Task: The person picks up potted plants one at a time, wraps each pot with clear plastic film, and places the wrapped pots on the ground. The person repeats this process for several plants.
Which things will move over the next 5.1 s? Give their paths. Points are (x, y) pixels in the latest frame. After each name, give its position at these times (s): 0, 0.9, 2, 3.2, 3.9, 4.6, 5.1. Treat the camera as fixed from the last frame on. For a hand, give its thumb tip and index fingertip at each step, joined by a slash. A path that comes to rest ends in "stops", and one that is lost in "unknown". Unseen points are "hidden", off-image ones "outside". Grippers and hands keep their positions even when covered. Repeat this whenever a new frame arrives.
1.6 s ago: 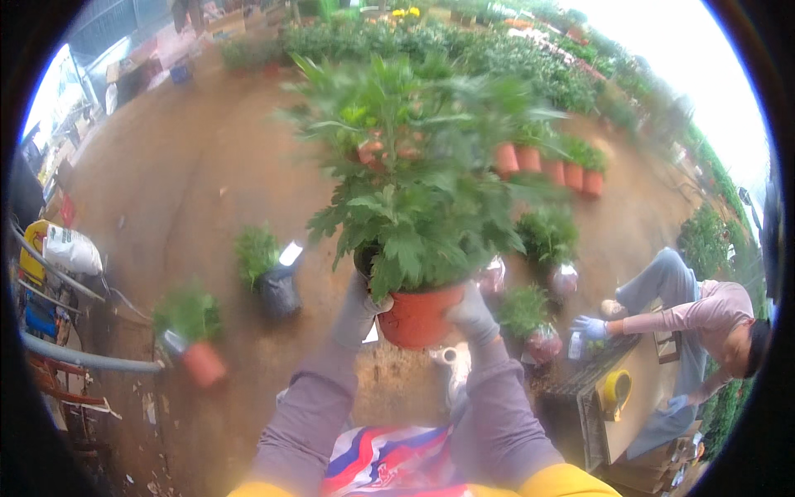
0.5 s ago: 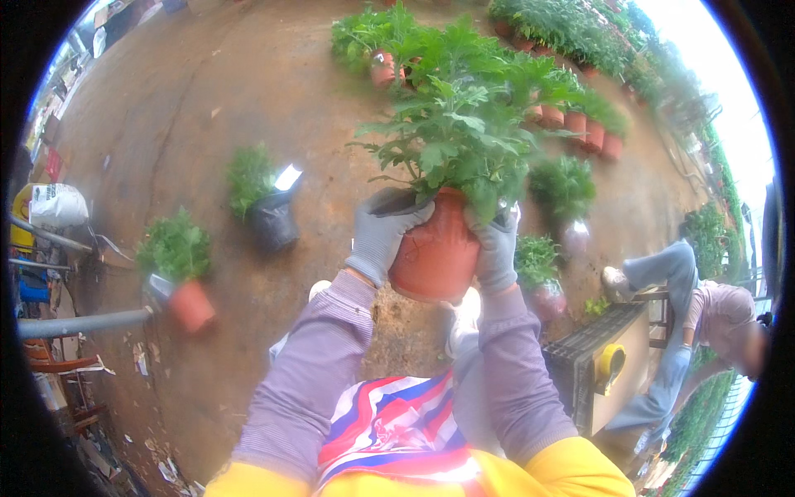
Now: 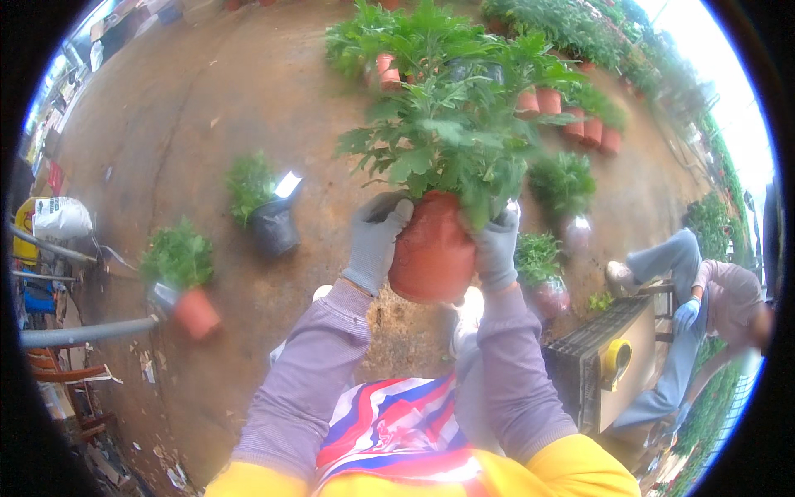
leafy plant in red pot: (435, 205) (427, 214) (438, 237) (443, 258) (441, 251) (436, 247) (441, 256)
left hand: (408, 204)/(405, 195) (401, 219)/(398, 192) (419, 229)/(425, 204) (423, 251)/(427, 229) (420, 242)/(424, 219) (414, 240)/(418, 218) (419, 237)/(424, 217)
right hand: (461, 211)/(465, 199) (445, 212)/(445, 209) (470, 234)/(471, 221) (472, 232)/(474, 224) (464, 238)/(480, 237) (473, 243)/(481, 238) (476, 251)/(478, 244)

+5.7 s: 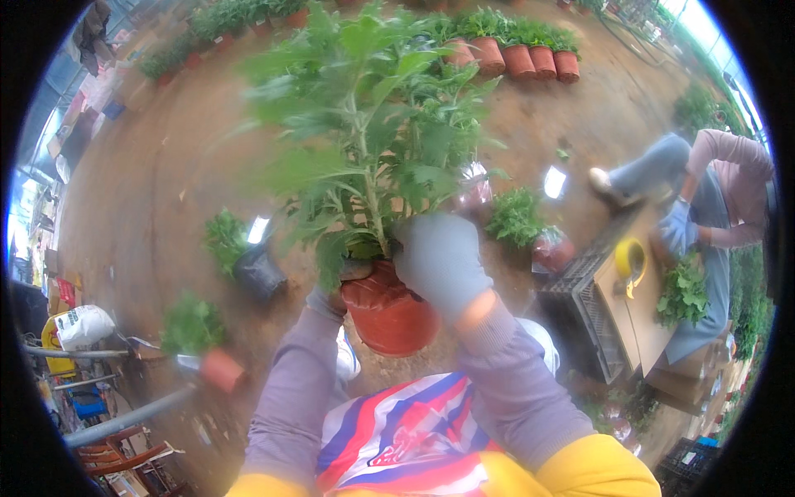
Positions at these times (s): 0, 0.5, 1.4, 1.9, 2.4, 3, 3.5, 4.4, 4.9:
leafy plant in red pot: (385, 263) (379, 243) (301, 211) (342, 204) (328, 227) (339, 188) (312, 188) (318, 182) (328, 200)
roll of clear plastic film: hidden hidden (441, 285) (371, 316) (371, 301) (295, 310) (438, 353) (398, 371) (423, 103)
left hand: (359, 251)/(363, 229) (343, 237)/(342, 213) (274, 227)/(278, 206) (318, 227)/(315, 209) (321, 237)/(331, 214) (329, 221)/(345, 194) (294, 213)/(307, 196) (295, 209)/(307, 191) (301, 215)/(323, 200)
right hand: (399, 248)/(403, 241) (410, 267)/(399, 206) (442, 275)/(440, 270) (372, 272)/(367, 264) (343, 243)/(348, 224) (309, 328)/(290, 288) (418, 355)/(416, 325) (382, 387)/(386, 346) (418, 184)/(418, 173)

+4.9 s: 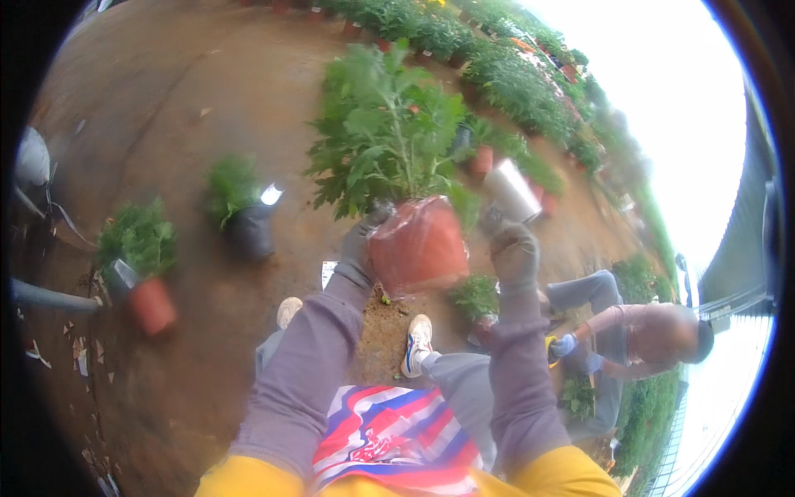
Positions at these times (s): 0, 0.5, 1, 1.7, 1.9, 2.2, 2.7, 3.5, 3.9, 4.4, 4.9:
leafy plant in red pot: (410, 209) (430, 230) (418, 238) (368, 214) (415, 234) (412, 246) (447, 231) (454, 231) (448, 232) (430, 191) (475, 220)
roll of clear plastic film: (512, 191) (491, 234) (476, 236) (423, 245) (469, 217) (459, 215) (506, 215) (510, 216) (482, 227) (422, 345) (551, 216)
left hand: (383, 206)/(403, 207) (422, 241)/(419, 216) (405, 236)/(411, 225) (417, 253)/(401, 226) (411, 249)/(405, 223) (387, 262)/(385, 243) (409, 252)/(409, 233) (428, 245)/(430, 233) (444, 243)/(433, 213) (411, 215)/(411, 200) (433, 246)/(428, 203)
right hand: (484, 232)/(484, 226) (490, 248)/(470, 230) (468, 251)/(466, 230) (425, 279)/(438, 237) (452, 256)/(459, 217) (436, 240)/(451, 211) (492, 223)/(493, 208) (496, 234)/(496, 220) (466, 246)/(477, 220) (431, 328)/(426, 327) (527, 236)/(530, 219)

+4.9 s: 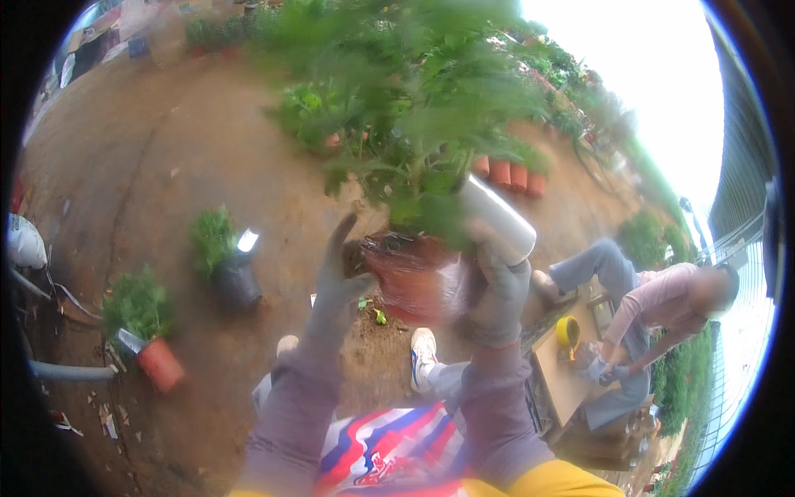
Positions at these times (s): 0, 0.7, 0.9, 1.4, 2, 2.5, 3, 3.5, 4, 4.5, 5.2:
leafy plant in red pot: (410, 242) (410, 247) (415, 246) (391, 215) (403, 245) (404, 242) (408, 245) (412, 256) (402, 269) (379, 235) (202, 268)
roll of clear plastic film: (497, 217) (453, 225) (468, 204) (394, 262) (435, 247) (515, 198) (497, 214) (477, 230) (426, 259) (415, 335) (397, 320)
left hand: (378, 275)/(373, 229) (396, 283)/(399, 242) (396, 281)/(399, 244) (388, 261)/(393, 234) (400, 277)/(380, 238) (385, 273)/(381, 243) (384, 278)/(391, 252) (377, 303)/(399, 242) (383, 289)/(401, 250) (354, 259)/(382, 241) (251, 314)/(234, 304)
right hand: (471, 247)/(475, 225) (453, 268)/(462, 232) (471, 243)/(472, 222) (396, 305)/(409, 264) (458, 266)/(465, 243) (446, 260)/(453, 231) (441, 301)/(441, 292) (486, 254)/(479, 225) (425, 284)/(435, 253) (415, 329)/(418, 331) (400, 329)/(403, 326)

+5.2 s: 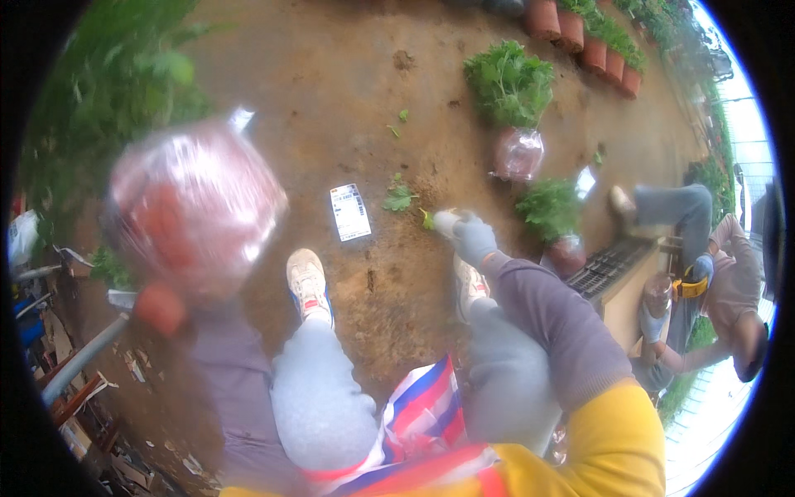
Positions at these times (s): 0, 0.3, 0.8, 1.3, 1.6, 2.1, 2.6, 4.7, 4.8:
leafy plant in red pot: (180, 180) (228, 210) (269, 221) (331, 161) (481, 95) (604, 127) (572, 127) (588, 138) (588, 138)
white printed paper label: (350, 211) (350, 211) (335, 189) (412, 114) hidden hidden hidden hidden hidden
leafy plant in black pot: (212, 165) (212, 165) (212, 165) (212, 165) (212, 165) (212, 165) (212, 165) (431, 204) (431, 201)
left hand: (248, 225)/(230, 211) (276, 255)/(257, 239) (292, 260)/(273, 242) (321, 234)/(299, 207) (479, 144)/(456, 90) (420, 329)/(417, 251) (399, 307)/(378, 246) (462, 424)/(375, 181) (461, 424)/(382, 176)
right hand: (450, 235)/(454, 229) (403, 236)/(409, 216) (348, 194)/(349, 193) (437, 219)/(404, 134) (559, 150)/(503, 111) (620, 155)/(608, 130) (590, 150)/(574, 135) (540, 354)/(500, 221) (529, 355)/(496, 220)

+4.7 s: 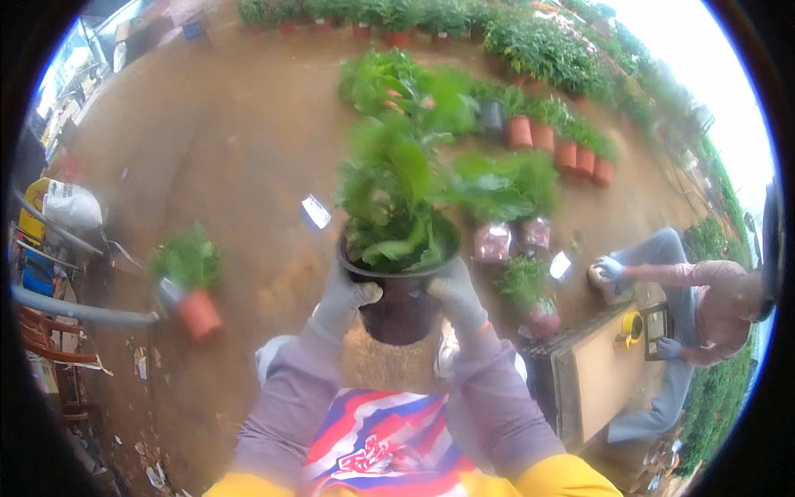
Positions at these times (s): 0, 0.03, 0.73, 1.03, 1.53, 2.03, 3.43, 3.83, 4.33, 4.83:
leafy plant in black pot: (399, 255) (399, 253) (391, 219) (417, 193) (451, 184) (466, 173) (413, 217) (405, 218) (452, 230) (441, 236)
left hand: (380, 288)/(361, 212) (381, 292)/(364, 212) (355, 218)/(354, 204) (370, 199)/(346, 174) (424, 160)/(427, 148) (357, 181)/(362, 159) (387, 233)/(382, 218) (387, 228)/(386, 222) (419, 228)/(421, 221) (436, 246)/(435, 230)
right hand: (425, 276)/(414, 235) (421, 278)/(413, 234) (442, 235)/(442, 196) (446, 220)/(422, 196) (415, 201)/(437, 161) (427, 210)/(443, 167) (424, 230)/(433, 203) (429, 228)/(435, 221) (483, 230)/(468, 226) (454, 225)/(453, 212)

